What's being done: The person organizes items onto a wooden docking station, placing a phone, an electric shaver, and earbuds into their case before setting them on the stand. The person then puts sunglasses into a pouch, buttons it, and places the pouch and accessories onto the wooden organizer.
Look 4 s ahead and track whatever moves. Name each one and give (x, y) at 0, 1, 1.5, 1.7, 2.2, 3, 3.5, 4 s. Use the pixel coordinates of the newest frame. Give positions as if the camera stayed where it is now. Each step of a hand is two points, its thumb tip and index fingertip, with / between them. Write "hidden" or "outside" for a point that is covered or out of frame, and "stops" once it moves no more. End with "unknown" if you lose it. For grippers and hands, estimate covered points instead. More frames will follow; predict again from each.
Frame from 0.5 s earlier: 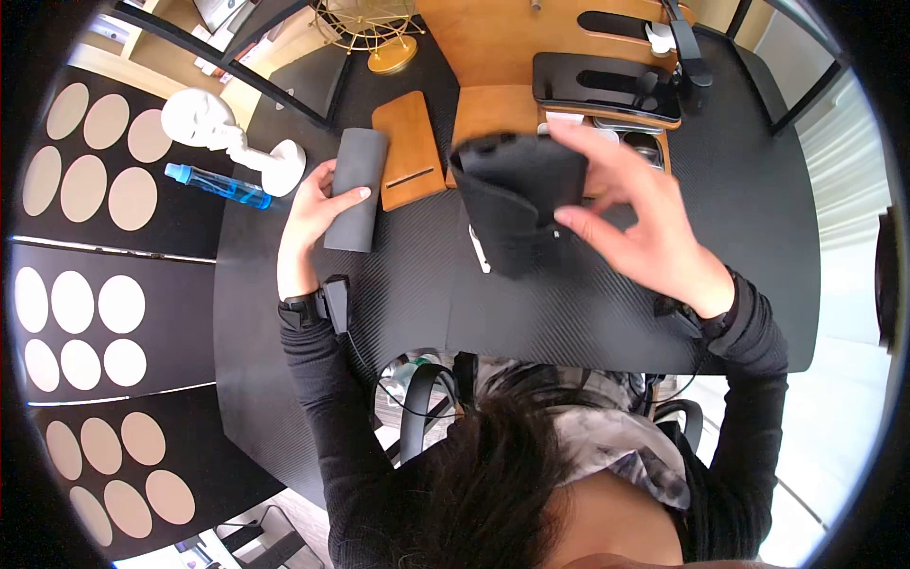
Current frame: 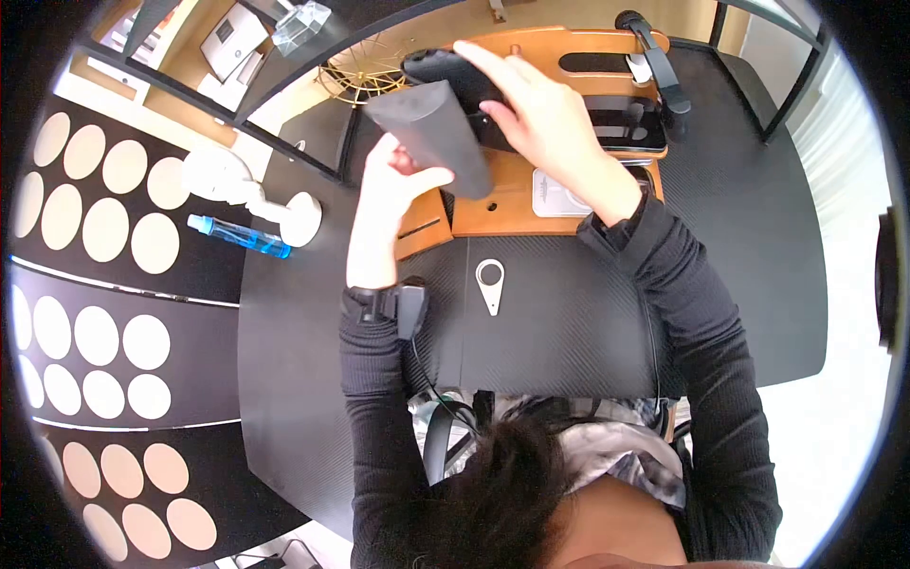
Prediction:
black sunglasses pouch: (464, 85) (470, 58) (462, 61) (462, 60) (490, 76) stops
gray oblong case: (435, 137) (468, 130) (465, 132) (465, 131) (469, 130) (477, 128) stops
slotted wooden board: (424, 222) (424, 222) (424, 222) (424, 222) (423, 195) (436, 192) (408, 170) (483, 134)
small notched wooden ledge: hidden (367, 241) (419, 222) (420, 220) (423, 223) (423, 221) (400, 226) (483, 195)
silver teardrop ring tool: (491, 286) (491, 286) (491, 286) (491, 286) (491, 286) (492, 296) (544, 172) (521, 63)
left hand: (450, 178)/(429, 129) (364, 268)/(355, 236) (404, 233)/(407, 214) (401, 230)/(404, 215) (398, 225)/(387, 190) (389, 216)/(376, 196) (374, 228)/(373, 199) (460, 215)/(446, 162)
right hand: (490, 110)/(465, 51) (483, 129)/(446, 92) (489, 133)/(444, 86) (488, 136)/(443, 87) (470, 162)/(423, 126) (501, 278)/(498, 272) (550, 165)/(546, 152) (526, 57)/(520, 43)

